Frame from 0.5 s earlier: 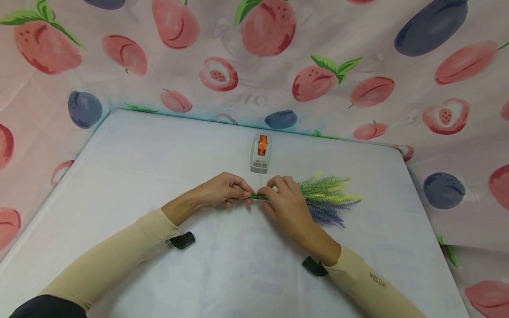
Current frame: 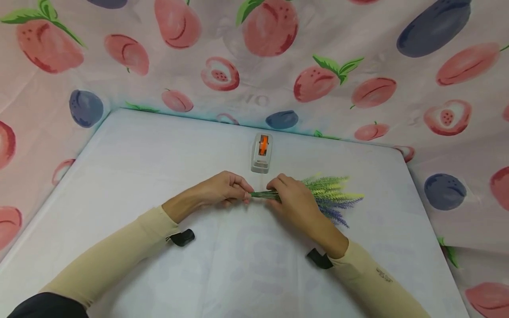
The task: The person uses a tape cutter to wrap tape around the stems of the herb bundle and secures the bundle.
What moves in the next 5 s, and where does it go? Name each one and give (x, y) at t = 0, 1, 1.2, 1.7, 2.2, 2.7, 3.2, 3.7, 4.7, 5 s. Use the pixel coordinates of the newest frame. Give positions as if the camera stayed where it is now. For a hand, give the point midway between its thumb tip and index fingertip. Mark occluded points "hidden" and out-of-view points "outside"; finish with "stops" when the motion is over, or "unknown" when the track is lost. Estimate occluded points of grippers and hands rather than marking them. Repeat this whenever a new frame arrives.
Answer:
purple and yellow-green herb bundle: (306, 197) (304, 192) (304, 191) (302, 191) (303, 190) (306, 186) (305, 184) (303, 184) (304, 181) (304, 180)
left hand: (252, 195) (251, 189) (252, 192) (251, 188) (255, 186) (253, 184) (254, 178) (252, 180) (249, 174) (248, 173)
right hand: (268, 195) (272, 192) (272, 195) (275, 189) (275, 187) (276, 184) (277, 183) (276, 180) stops

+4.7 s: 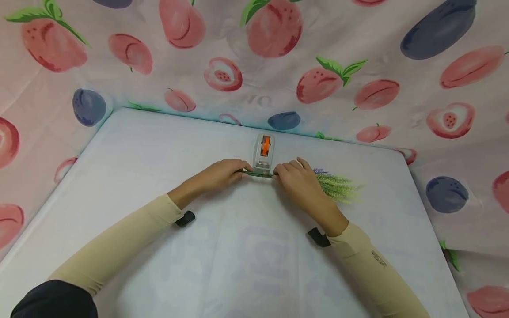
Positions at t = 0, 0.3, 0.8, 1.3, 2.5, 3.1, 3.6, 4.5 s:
purple and yellow-green herb bundle: (305, 182) (305, 181) (307, 174) (306, 173) (304, 174) (305, 171) (304, 170) (302, 175)

